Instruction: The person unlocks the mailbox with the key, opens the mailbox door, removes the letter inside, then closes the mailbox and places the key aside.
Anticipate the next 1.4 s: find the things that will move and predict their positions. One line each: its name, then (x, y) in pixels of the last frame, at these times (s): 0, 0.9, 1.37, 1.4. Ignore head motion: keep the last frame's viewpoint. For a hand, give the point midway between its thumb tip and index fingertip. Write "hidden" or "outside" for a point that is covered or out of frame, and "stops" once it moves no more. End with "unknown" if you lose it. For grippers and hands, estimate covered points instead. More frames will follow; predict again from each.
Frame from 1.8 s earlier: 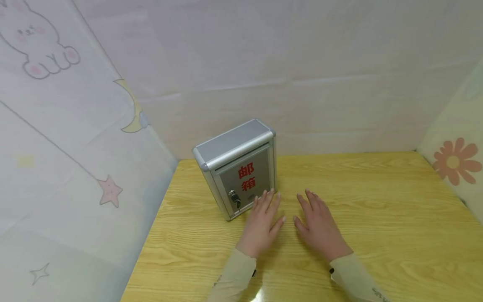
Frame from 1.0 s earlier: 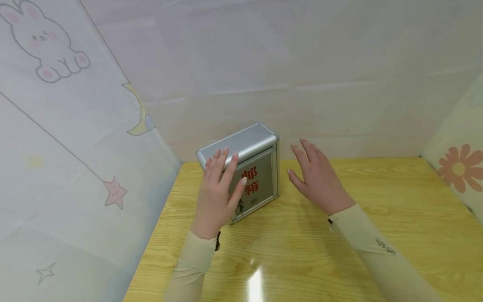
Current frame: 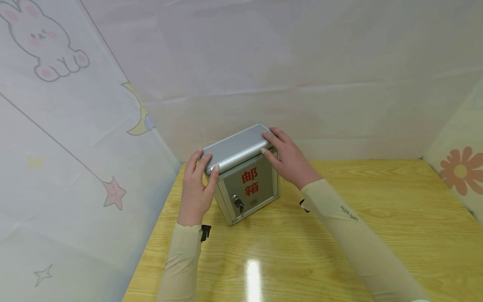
silver metal mailbox: (242, 174) (262, 173) (284, 171) (283, 171)
left hand: (219, 161) (239, 157) (259, 152) (259, 152)
right hand: (267, 141) (292, 145) (315, 146) (316, 146)

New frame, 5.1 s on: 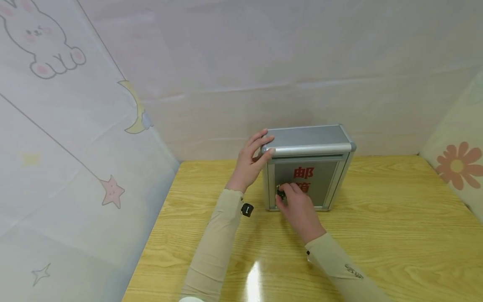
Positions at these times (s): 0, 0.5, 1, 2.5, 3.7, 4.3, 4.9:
bunch of black-headed keys: (281, 194) (281, 193) (281, 193) (290, 209) (300, 223) stops
right hand: (283, 195) (283, 193) (283, 196) (295, 215) (306, 223) (308, 224) (310, 224)

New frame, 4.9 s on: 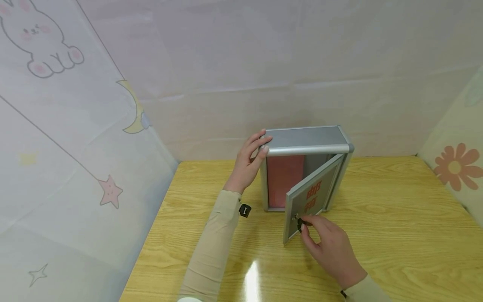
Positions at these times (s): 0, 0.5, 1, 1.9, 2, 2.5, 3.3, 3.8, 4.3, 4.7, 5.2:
right hand: (308, 225) (312, 192) (300, 187) (332, 207) (341, 211) (379, 205) (416, 190) (420, 187) (394, 189) (339, 193) (319, 185)

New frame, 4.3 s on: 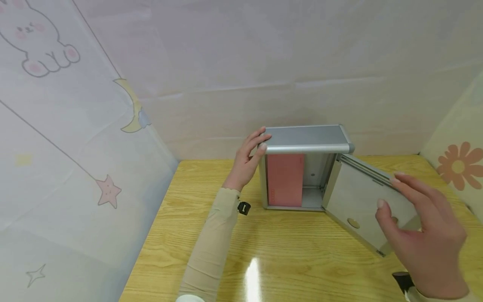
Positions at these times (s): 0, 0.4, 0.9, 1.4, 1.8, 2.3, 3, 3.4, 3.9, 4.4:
pink envelope: (285, 180) (285, 180) (285, 180) (285, 180) (285, 180) (281, 180) (282, 184) (285, 184) (291, 189) (283, 205)
right hand: (396, 190) (340, 194) (320, 185) (306, 184) (304, 183) (301, 183) (303, 187) (308, 187) (319, 192) (319, 210)

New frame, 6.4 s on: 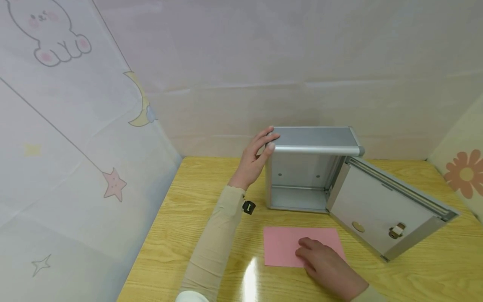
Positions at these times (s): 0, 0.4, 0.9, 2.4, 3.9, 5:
pink envelope: (301, 246) (301, 243) (301, 234) stops
right hand: (305, 263) (304, 258) (304, 247) (322, 214) (374, 201) (315, 197)

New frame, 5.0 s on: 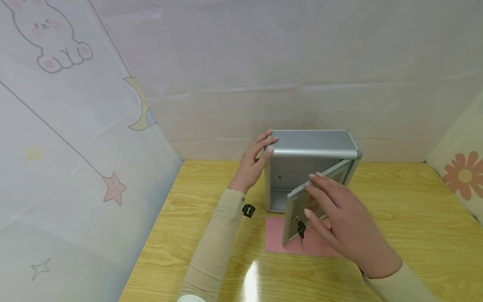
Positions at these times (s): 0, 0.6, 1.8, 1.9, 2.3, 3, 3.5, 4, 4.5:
bunch of black-headed keys: (301, 229) (301, 229) (301, 229) (301, 229) (282, 197) stops
right hand: (312, 200) (297, 182) (297, 191) (296, 193) (289, 198) (286, 199) stops

